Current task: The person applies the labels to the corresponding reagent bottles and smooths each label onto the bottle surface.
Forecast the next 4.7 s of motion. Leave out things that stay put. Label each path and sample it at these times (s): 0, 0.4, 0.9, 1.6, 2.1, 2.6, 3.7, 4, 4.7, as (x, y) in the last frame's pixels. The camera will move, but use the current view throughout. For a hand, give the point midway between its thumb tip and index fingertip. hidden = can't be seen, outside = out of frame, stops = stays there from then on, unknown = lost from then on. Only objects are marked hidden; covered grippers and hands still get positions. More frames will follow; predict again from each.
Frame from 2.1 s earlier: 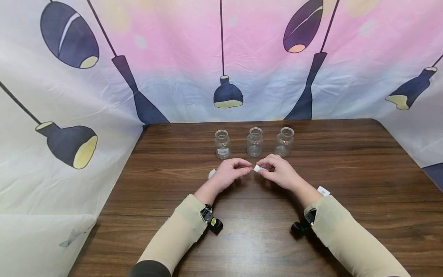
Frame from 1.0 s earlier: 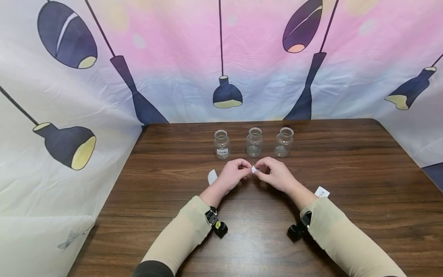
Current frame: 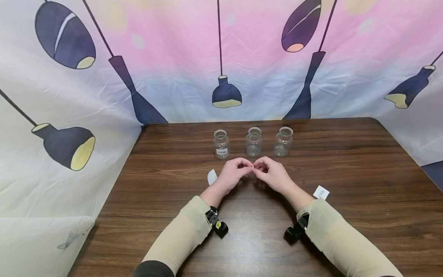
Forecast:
white label backing paper: hidden hidden hidden hidden (252, 170) (251, 170) (242, 168) (239, 170) (232, 172)
left hand: (247, 168) (247, 169) (247, 169) (246, 170) (243, 169) (241, 169) (231, 166) (228, 168) (222, 170)
right hand: (249, 169) (249, 169) (247, 169) (251, 169) (253, 169) (256, 169) (262, 167) stops

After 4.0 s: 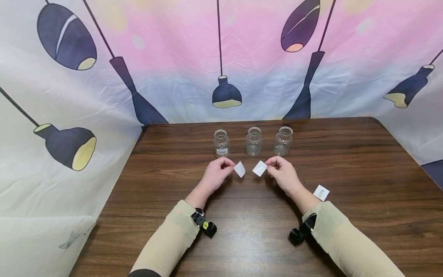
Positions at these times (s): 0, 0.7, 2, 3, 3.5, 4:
white label backing paper: (239, 169) (233, 172) (235, 182) stops
left hand: (229, 168) (223, 170) (223, 162) (237, 164) (244, 167) (247, 167)

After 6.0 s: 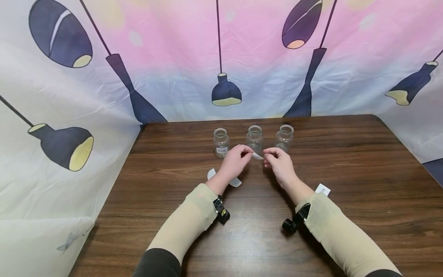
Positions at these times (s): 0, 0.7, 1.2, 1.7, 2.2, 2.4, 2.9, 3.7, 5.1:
left hand: (247, 154) (248, 150) (246, 149) (245, 149) (244, 149) (244, 148) (244, 148) (243, 148) (243, 142)
right hand: (259, 154) (259, 153) (257, 152) (255, 151) (256, 150) (256, 149) (256, 148) (258, 146) (252, 143)

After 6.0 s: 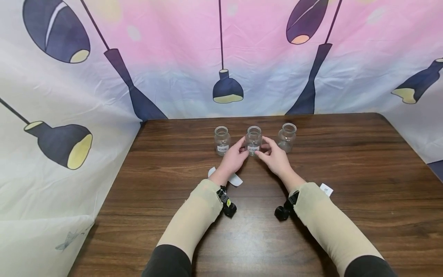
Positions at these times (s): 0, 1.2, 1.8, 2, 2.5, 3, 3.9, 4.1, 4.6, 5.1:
left hand: (243, 142) (243, 144) (242, 144) (242, 144) (241, 143) (240, 143) (238, 149) (238, 149) (236, 152) (234, 153)
right hand: (254, 144) (256, 145) (255, 145) (255, 145) (255, 145) (255, 145) (258, 151) (259, 154) (264, 157) (283, 160)

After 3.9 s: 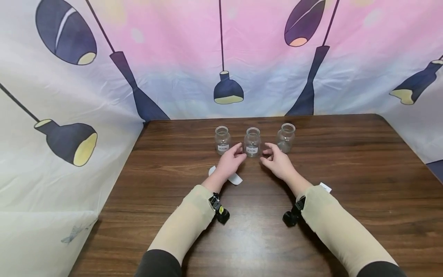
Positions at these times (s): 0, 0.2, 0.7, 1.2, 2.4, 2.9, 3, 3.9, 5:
white printed adhesive label: (325, 187) (325, 187) (325, 187) (325, 187) (322, 190) (322, 186) (322, 184) (300, 176) (273, 168)
left hand: (238, 148) (238, 149) (236, 152) (234, 153) (235, 153) (236, 153) (236, 153) (244, 159) (259, 166)
right hand: (258, 151) (259, 153) (264, 156) (282, 159) (313, 185) (310, 184) (310, 184) (290, 175) (266, 167)

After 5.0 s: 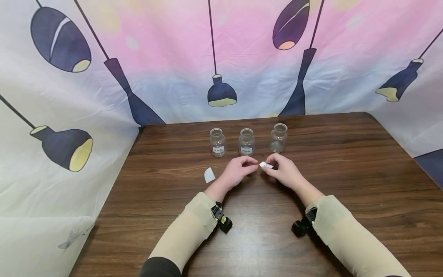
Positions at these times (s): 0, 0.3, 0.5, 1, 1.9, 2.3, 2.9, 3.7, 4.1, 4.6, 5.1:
white printed adhesive label: (266, 165) (263, 166) (262, 165) (261, 166) (257, 165) (256, 165) (256, 165) (256, 164) (256, 165) (257, 161) (260, 161)
left hand: (253, 165) (253, 166) (252, 166) (251, 166) (251, 166) (250, 165) (249, 165) (249, 165) (248, 165) (245, 163) (240, 163)

